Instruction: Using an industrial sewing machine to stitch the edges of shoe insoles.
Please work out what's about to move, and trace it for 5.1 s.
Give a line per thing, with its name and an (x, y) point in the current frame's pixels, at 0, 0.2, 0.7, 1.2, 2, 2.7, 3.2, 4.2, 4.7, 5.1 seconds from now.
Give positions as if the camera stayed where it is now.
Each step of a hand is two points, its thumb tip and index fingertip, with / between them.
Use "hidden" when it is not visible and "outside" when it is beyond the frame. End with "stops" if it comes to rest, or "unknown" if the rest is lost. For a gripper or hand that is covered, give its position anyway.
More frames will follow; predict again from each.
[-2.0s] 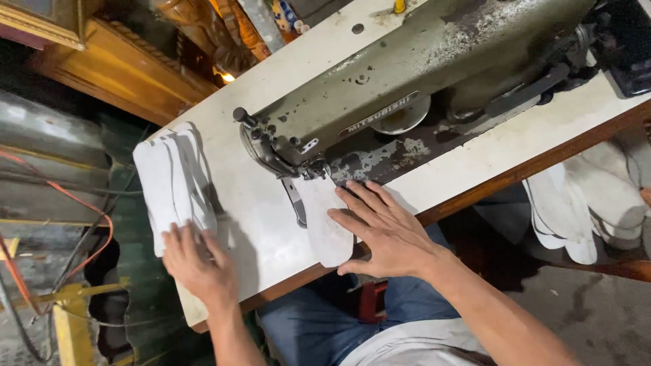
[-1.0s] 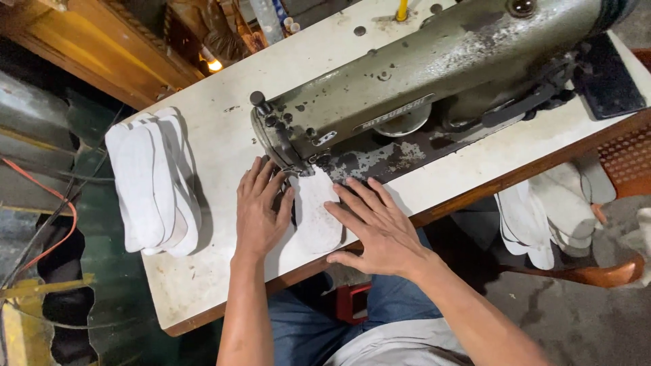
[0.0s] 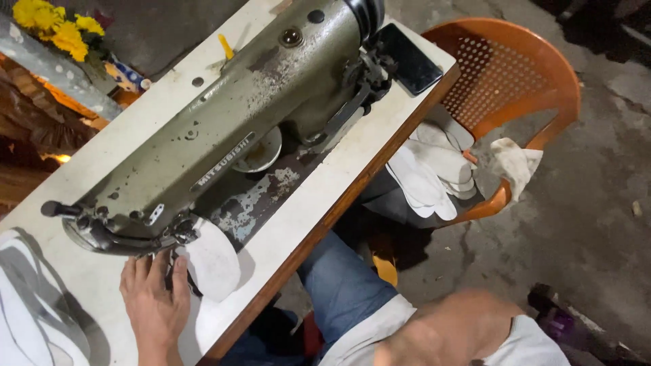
white shoe insole with faint print: (207, 254) (210, 255) (200, 260) (199, 259) (195, 258) (191, 256) (191, 252) (182, 250) (132, 293) (162, 292)
left hand: (181, 263)/(169, 251) (178, 263)/(166, 253) (172, 264)/(165, 250) (178, 263)/(166, 250) (179, 263)/(167, 252) (179, 262)/(172, 252) (178, 263)/(173, 251) (180, 263)/(172, 253) (200, 277)/(180, 266) (216, 286)/(194, 271)
right hand: (371, 349)/(360, 346) (302, 303)/(289, 304) (226, 280)/(230, 263) (217, 275)/(217, 255) (209, 279)/(210, 236) (215, 274)/(211, 248) (213, 277)/(208, 247) (210, 280)/(204, 246) (213, 277)/(207, 246) (218, 271)/(205, 245)

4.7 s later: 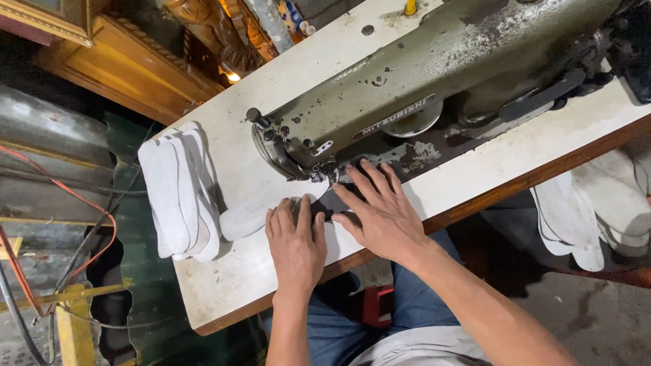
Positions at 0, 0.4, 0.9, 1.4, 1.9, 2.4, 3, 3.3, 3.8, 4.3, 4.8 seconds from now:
white shoe insole with faint print: (270, 203) (291, 213) (305, 225) (317, 229) (317, 225) (321, 220) (319, 215) (319, 211) (319, 208) (321, 205) (318, 202)
left hand: (321, 214)/(307, 197) (333, 227)/(318, 206) (339, 271)/(319, 245) (352, 294)/(335, 270) (341, 285)/(335, 269) (345, 274)/(332, 250) (348, 265)/(327, 231) (349, 260)/(328, 228) (348, 252)/(326, 223) (346, 246)/(324, 219) (338, 240)/(321, 215)
right hand: (334, 218)/(336, 189) (340, 216)/(335, 188) (343, 215)/(333, 190) (341, 214)/(331, 193) (341, 214)/(331, 194) (342, 214)/(331, 194) (345, 213)/(332, 195) stops

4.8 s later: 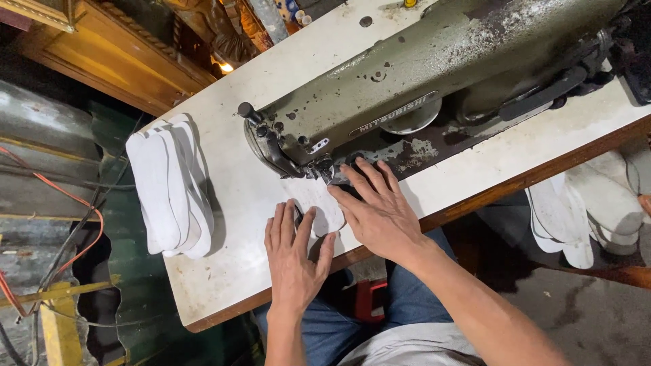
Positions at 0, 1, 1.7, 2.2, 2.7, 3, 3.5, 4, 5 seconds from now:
white shoe insole with faint print: (312, 198) (309, 195) (309, 191) (306, 189) (305, 187) (306, 184) (305, 184) (260, 161) (256, 193)
left hand: (332, 236)/(315, 211) (321, 223)/(304, 197) (317, 214)/(298, 188) (314, 210)/(293, 169) (316, 204)/(295, 170) (308, 201)/(295, 176) (293, 195)/(291, 179) (302, 199)/(291, 178) (307, 214)/(287, 193)

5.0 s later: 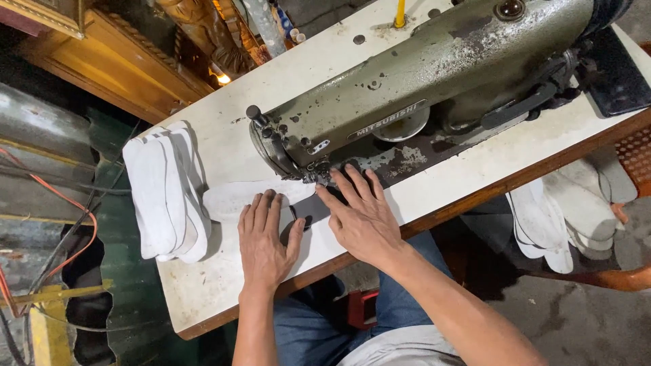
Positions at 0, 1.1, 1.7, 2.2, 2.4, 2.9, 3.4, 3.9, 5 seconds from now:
white shoe insole with faint print: (254, 196) (289, 230) (308, 236) (314, 232) (314, 229) (311, 225) (310, 220) (308, 217) (318, 207)
left hand: (303, 217)/(283, 197) (300, 274)/(274, 252) (320, 299)/(302, 275) (324, 291)/(312, 270) (324, 287)/(310, 265) (319, 282)/(305, 258) (317, 276)/(303, 254) (314, 269)/(301, 248) unknown

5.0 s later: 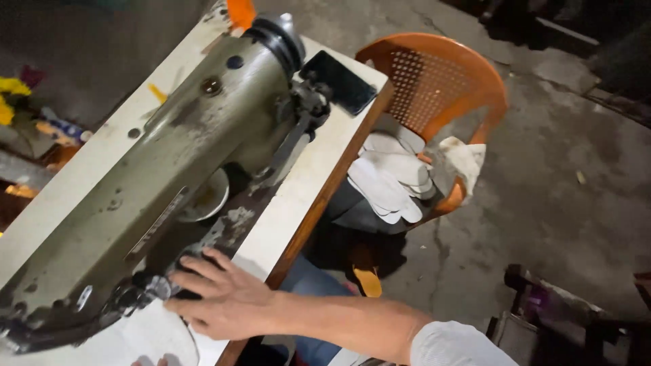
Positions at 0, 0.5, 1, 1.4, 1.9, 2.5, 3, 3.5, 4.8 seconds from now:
white shoe insole with faint print: (158, 333) (160, 331) (154, 332) (145, 334) (146, 333) (143, 331) (153, 328) (151, 324) (75, 342)
right hand: (188, 319)/(165, 309) (192, 321)/(170, 307) (201, 324)/(174, 303) (194, 323)/(163, 305) (186, 315)/(164, 308) (183, 318)/(162, 312) (190, 328)/(163, 310) (190, 318)/(169, 311) (182, 322)/(163, 312)

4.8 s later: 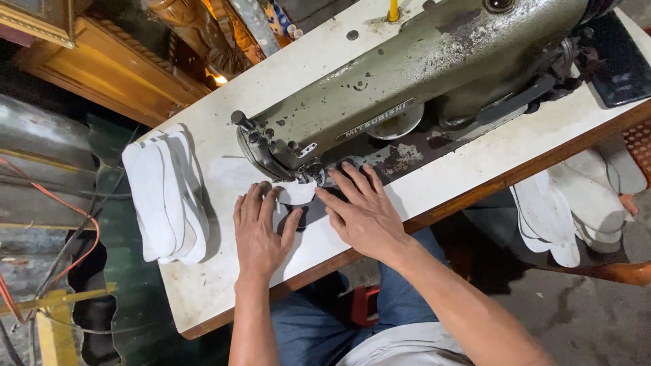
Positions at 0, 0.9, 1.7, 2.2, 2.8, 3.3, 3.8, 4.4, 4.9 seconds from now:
white shoe insole with faint print: (259, 177) (266, 209) (305, 233) (310, 230) (304, 217) (311, 218) (320, 217) (304, 207) (272, 190)
off-white shoe insole: (548, 213) (548, 213) (548, 213) (548, 213) (548, 213) (546, 209) (570, 214) (506, 260) (336, 249)
left hand: (302, 210)/(278, 189) (304, 224)/(279, 207) (340, 297)/(316, 268) (339, 287)/(319, 258) (329, 279)/(305, 243) (333, 272)/(313, 237) (336, 266)/(317, 231) (327, 248)/(307, 221) (302, 240)/(287, 211)
right hand: (329, 209)/(318, 193) (331, 209)/(320, 196) (332, 212)/(322, 190) (348, 220)/(340, 206) (500, 240)/(516, 224) (527, 234)/(554, 222) (572, 240)/(575, 238) (580, 319)/(556, 301) (385, 270)/(333, 274)

